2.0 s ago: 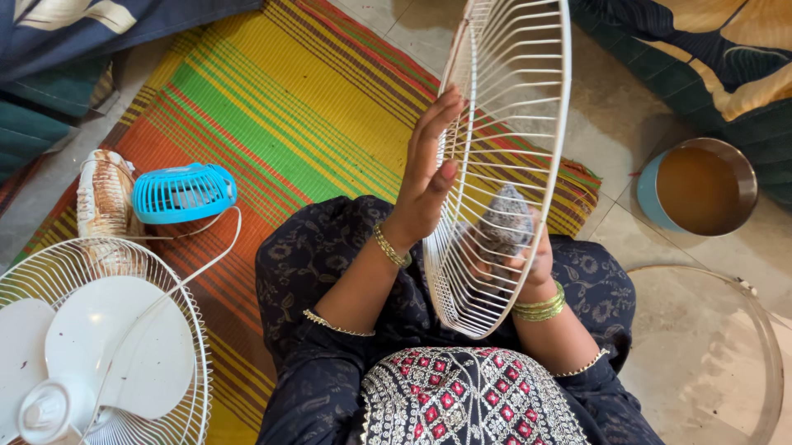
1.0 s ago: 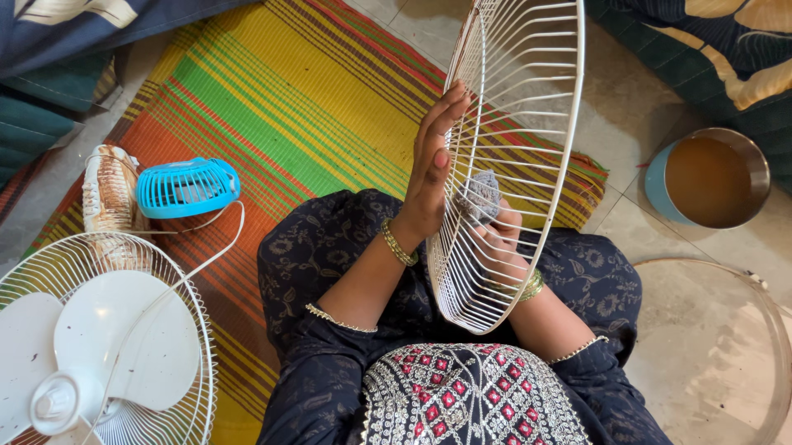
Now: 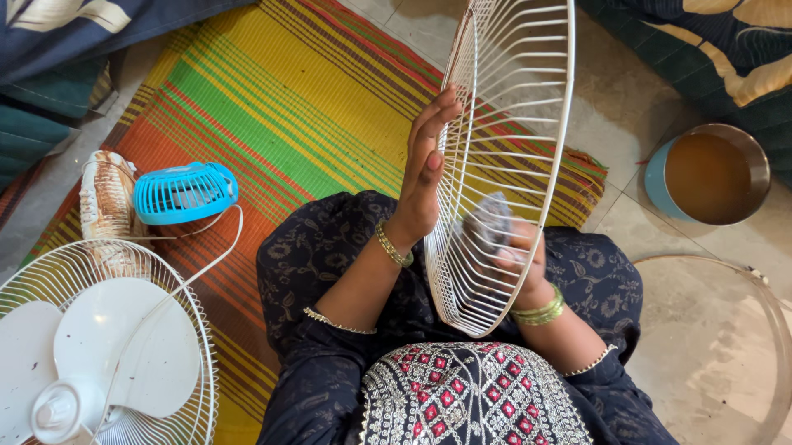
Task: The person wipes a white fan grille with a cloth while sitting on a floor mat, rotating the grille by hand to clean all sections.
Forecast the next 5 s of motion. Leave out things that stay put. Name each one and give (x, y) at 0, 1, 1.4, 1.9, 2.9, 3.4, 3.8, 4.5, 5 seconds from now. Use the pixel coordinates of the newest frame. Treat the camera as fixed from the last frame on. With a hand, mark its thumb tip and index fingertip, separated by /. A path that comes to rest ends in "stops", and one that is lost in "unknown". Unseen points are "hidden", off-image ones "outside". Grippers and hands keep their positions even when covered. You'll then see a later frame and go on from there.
white wire fan grille: (500, 146) (476, 149) (499, 151) (497, 150) (529, 148) (551, 169) (552, 160) (550, 154) (541, 149)
grey cleaning cloth: (488, 225) (500, 233) (515, 225) (504, 215) (458, 168) (483, 220) (494, 235) (479, 195) (465, 166)
left hand: (434, 155)/(458, 110) (445, 163)/(470, 85) (462, 175)/(492, 110) (456, 173)/(485, 105) (478, 232)/(532, 148) (478, 248)/(554, 151) (472, 246)/(546, 150) (485, 250)/(551, 184) (473, 247)/(538, 189)
right hand: (497, 256)/(473, 237) (522, 245)/(489, 221) (529, 253)/(502, 231) (513, 237)/(488, 213) (441, 189)/(439, 174) (514, 212)/(477, 215) (536, 212)/(498, 208) (490, 201)/(474, 174) (450, 173)/(448, 162)

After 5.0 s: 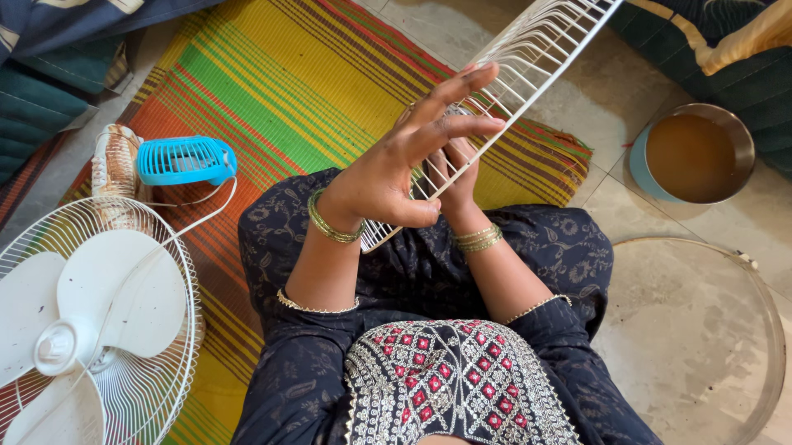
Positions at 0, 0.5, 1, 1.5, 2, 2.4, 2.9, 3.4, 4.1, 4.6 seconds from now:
white wire fan grille: (495, 99) (486, 102) (496, 101) (500, 101) (483, 95) (471, 87) (510, 79) (506, 98) (459, 104) (460, 108)
grey cleaning cloth: (443, 136) (432, 154) (444, 138) (440, 144) (438, 147) (434, 159) (446, 161) (449, 144) (437, 151) (432, 152)
left hand: (436, 203)/(489, 136) (434, 199)/(484, 130) (442, 200)/(497, 130) (432, 209)/(489, 141) (418, 211)/(470, 139) (417, 198)/(442, 111) (425, 183)/(408, 103) (392, 136)/(361, 54) (347, 93)/(360, 102) (362, 97)/(367, 103)
right hand: (428, 143)/(427, 133) (428, 140)/(423, 135) (432, 138)/(429, 128) (439, 132)/(429, 136) (431, 138)/(427, 144) (430, 131)/(429, 110) (451, 130)/(448, 113) (440, 147)/(442, 130) (427, 154)/(434, 139) (421, 161)/(430, 141)

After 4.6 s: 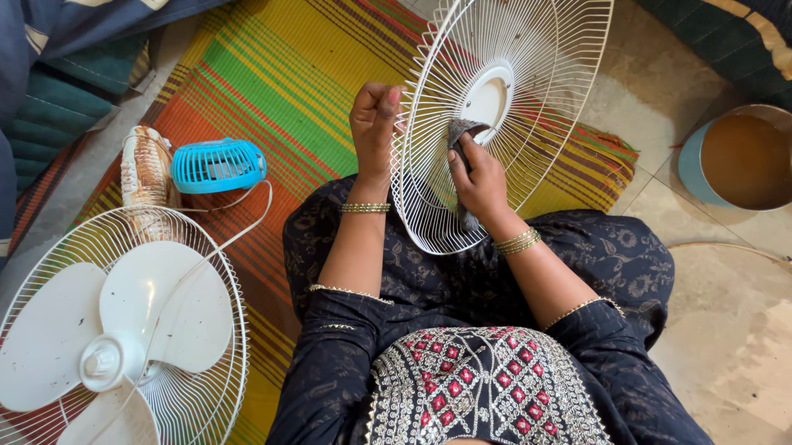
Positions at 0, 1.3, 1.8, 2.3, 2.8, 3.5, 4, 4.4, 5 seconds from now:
grey cleaning cloth: (463, 146) (434, 165) (442, 145) (450, 141) (454, 142) (453, 140) (463, 134) (456, 138) (443, 142)
left hand: (394, 92)/(398, 97) (405, 101)/(414, 71) (405, 105)/(430, 94) (405, 106)/(433, 90) (404, 108)/(428, 104) (413, 104)/(445, 97) (413, 105)/(446, 93) (419, 108)/(446, 112) (412, 104)/(445, 95)
right hand: (451, 155)/(460, 134) (428, 185)/(429, 168) (435, 166)/(439, 157) (440, 159)/(446, 147) (443, 157)/(450, 136) (442, 159)/(449, 136) (452, 147)/(463, 123) (444, 159)/(451, 146) (430, 161)/(441, 140)

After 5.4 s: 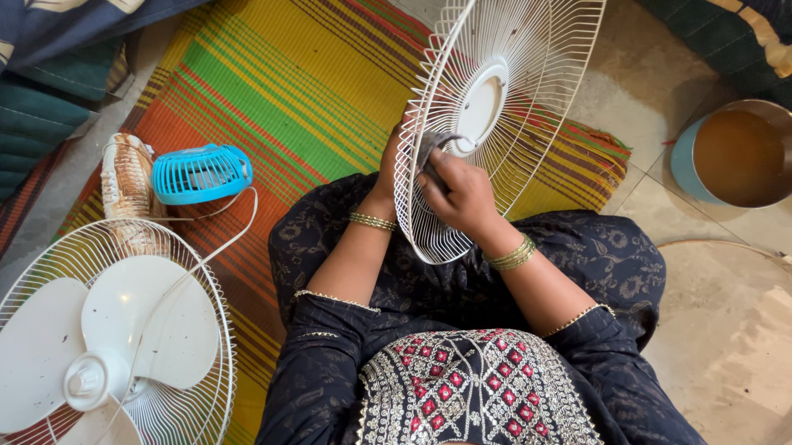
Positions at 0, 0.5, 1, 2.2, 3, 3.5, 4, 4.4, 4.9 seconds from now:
white wire fan grille: (495, 105) (494, 106) (488, 108) (486, 108) (487, 112) (482, 109) (457, 113) (458, 112) (462, 109)
grey cleaning cloth: (433, 155) (448, 144) (451, 138) (450, 153) (444, 169) (450, 177) (445, 174) (428, 178) (418, 192)
left hand: (402, 122)/(430, 124) (406, 117)/(439, 99) (402, 113)/(434, 98) (401, 114)/(429, 109) (399, 117)/(431, 101) (399, 123)/(423, 110) (397, 110)/(415, 104) (400, 115)/(422, 109) (405, 117)/(430, 110)
right hand: (421, 179)/(428, 158) (433, 165)/(445, 140) (442, 160)/(447, 147) (443, 168)/(446, 156) (444, 177)/(436, 165) (447, 170)/(438, 161) (441, 176)/(439, 167) (423, 195)/(425, 174) (417, 218)/(411, 195)

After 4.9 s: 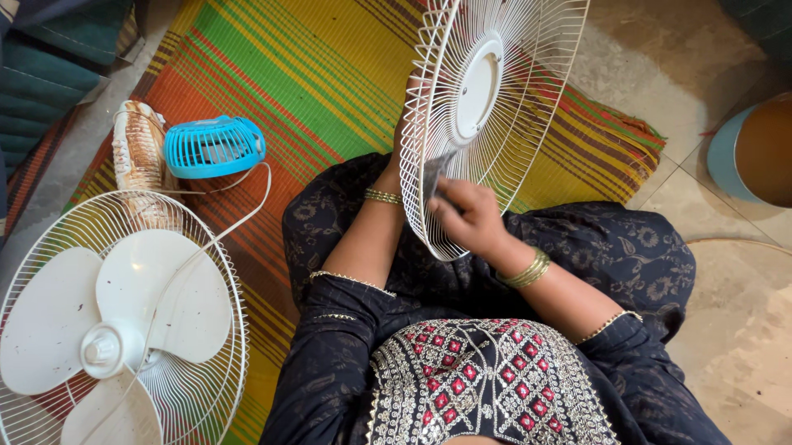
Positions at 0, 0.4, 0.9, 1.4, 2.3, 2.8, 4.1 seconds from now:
grey cleaning cloth: (436, 176) (461, 137) (433, 186) (443, 156) (454, 143) (457, 164) (456, 131)
left hand: (426, 95)/(452, 89) (423, 99)/(453, 92) (425, 90)/(458, 84) (420, 92)/(457, 86) (413, 83)/(456, 73) (409, 82)/(455, 72) (402, 75)/(458, 63)
right hand: (434, 202)/(428, 179) (451, 158)/(456, 144) (427, 212)/(427, 187) (441, 175)/(440, 174) (440, 168)/(449, 151) (438, 185)/(449, 164) (451, 147)/(448, 124)

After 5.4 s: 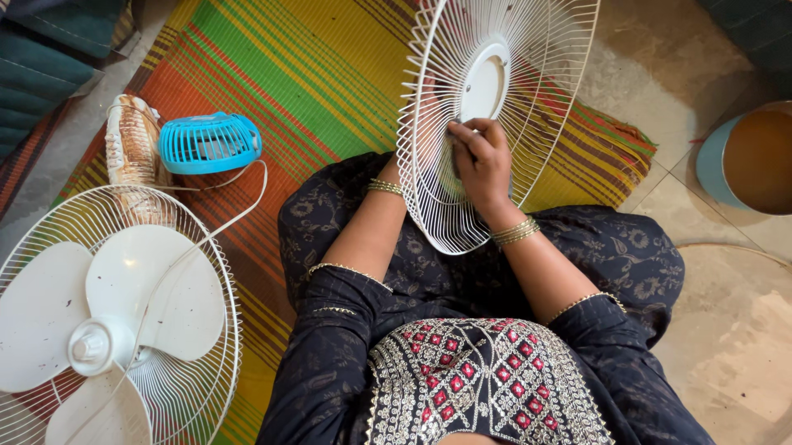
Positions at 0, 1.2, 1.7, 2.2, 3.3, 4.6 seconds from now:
white wire fan grille: (493, 89) (533, 92) (529, 88) (530, 90) (596, 93) (567, 84)
grey cleaning cloth: (462, 142) (450, 180) (462, 162) (474, 168) (501, 163) (514, 139)
left hand: (399, 78)/(463, 66) (409, 129)/(454, 76) (437, 155)/(445, 74) (434, 145)/(448, 71) (491, 217)/(503, 122) (465, 192)/(480, 103)
right hand: (457, 141)/(453, 125) (431, 178)/(433, 168) (454, 146)/(462, 144) (467, 136)/(480, 134) (473, 168)/(487, 156) (516, 132)/(526, 134)

